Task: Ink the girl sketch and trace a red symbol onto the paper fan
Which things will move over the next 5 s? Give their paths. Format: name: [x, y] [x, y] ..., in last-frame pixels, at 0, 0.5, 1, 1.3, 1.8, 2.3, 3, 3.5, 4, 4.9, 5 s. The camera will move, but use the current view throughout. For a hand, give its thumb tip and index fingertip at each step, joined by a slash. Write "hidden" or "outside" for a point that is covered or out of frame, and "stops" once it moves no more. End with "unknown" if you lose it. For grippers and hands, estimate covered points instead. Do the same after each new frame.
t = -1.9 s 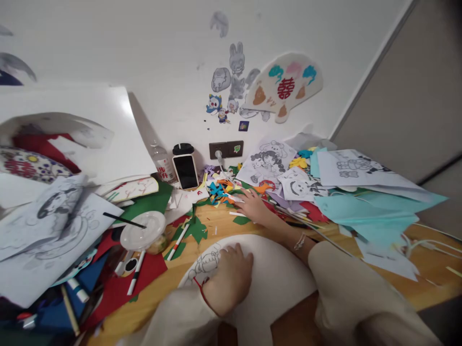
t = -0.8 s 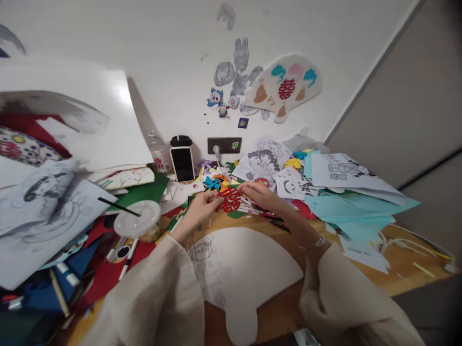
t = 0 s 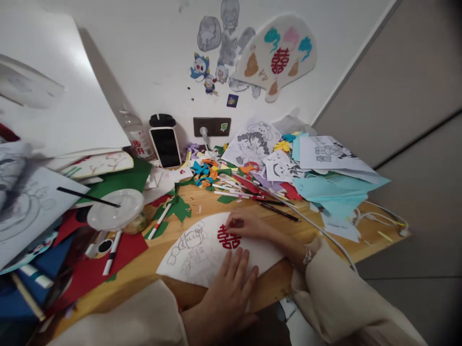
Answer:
black marker pen with red cap: [271, 203] [271, 203] [271, 203] [271, 203] [272, 197] [274, 191] [257, 219] [254, 224] [255, 217] [236, 200] [234, 199]
left hand: [260, 315]/[257, 268] [247, 284]/[243, 262] [241, 274]/[243, 256] [240, 276]/[243, 250] [239, 275]/[244, 245] [249, 283]/[246, 242] [265, 316]/[269, 306] [235, 259]/[244, 248] [238, 259]/[243, 242] [238, 270]/[243, 244] [237, 271]/[243, 244]
right hand: [227, 232]/[228, 229] [232, 218]/[225, 212] [232, 226]/[227, 223] [234, 231]/[232, 228] [258, 204]/[252, 202] [275, 195]/[279, 193] [237, 223]/[233, 220] [235, 227]/[232, 224] [237, 218]/[232, 215] [219, 218]/[231, 214] [218, 218]/[231, 215]

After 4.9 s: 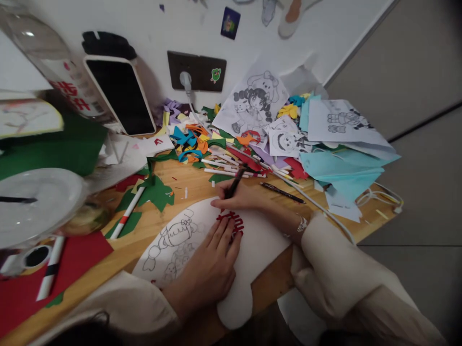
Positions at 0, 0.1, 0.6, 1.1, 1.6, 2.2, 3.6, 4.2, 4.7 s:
black marker pen with red cap: [235, 184] [232, 181] [237, 189] [235, 191] [234, 190] [234, 189] [245, 193] stops
right hand: [211, 207]/[227, 200] [211, 207]/[227, 202] [212, 210]/[227, 209] [210, 211]/[225, 211] [212, 210]/[226, 210] [212, 208]/[225, 208] [218, 210]/[232, 210] stops

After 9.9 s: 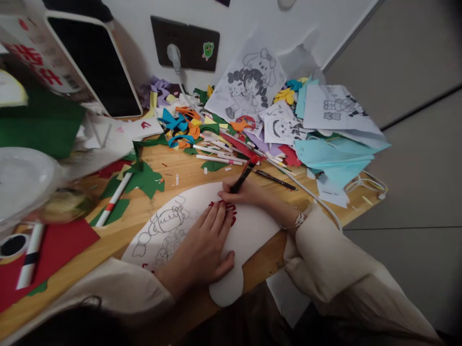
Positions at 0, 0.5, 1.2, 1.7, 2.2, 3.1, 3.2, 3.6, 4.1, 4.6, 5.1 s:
black marker pen with red cap: [244, 175] [244, 175] [245, 177] [246, 176] [246, 176] [244, 175] [244, 175] [244, 177] [246, 179] [248, 175] [256, 184]

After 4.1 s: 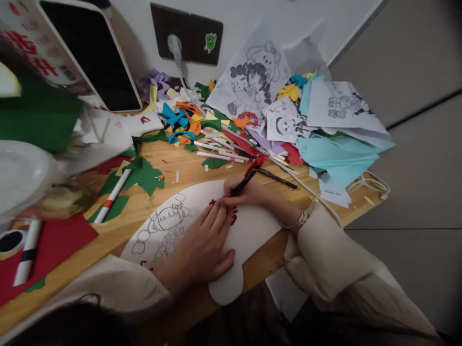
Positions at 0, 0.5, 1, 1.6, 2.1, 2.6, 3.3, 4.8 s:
black marker pen with red cap: [248, 177] [250, 173] [258, 183] [256, 182] [256, 181] [258, 179] [258, 182] [257, 185]
right hand: [220, 202]/[231, 201] [224, 197]/[237, 196] [226, 197]/[241, 199] [226, 197]/[240, 200] [230, 197]/[242, 198] [232, 196]/[244, 197] [231, 201]/[245, 201] [230, 205]/[242, 205]

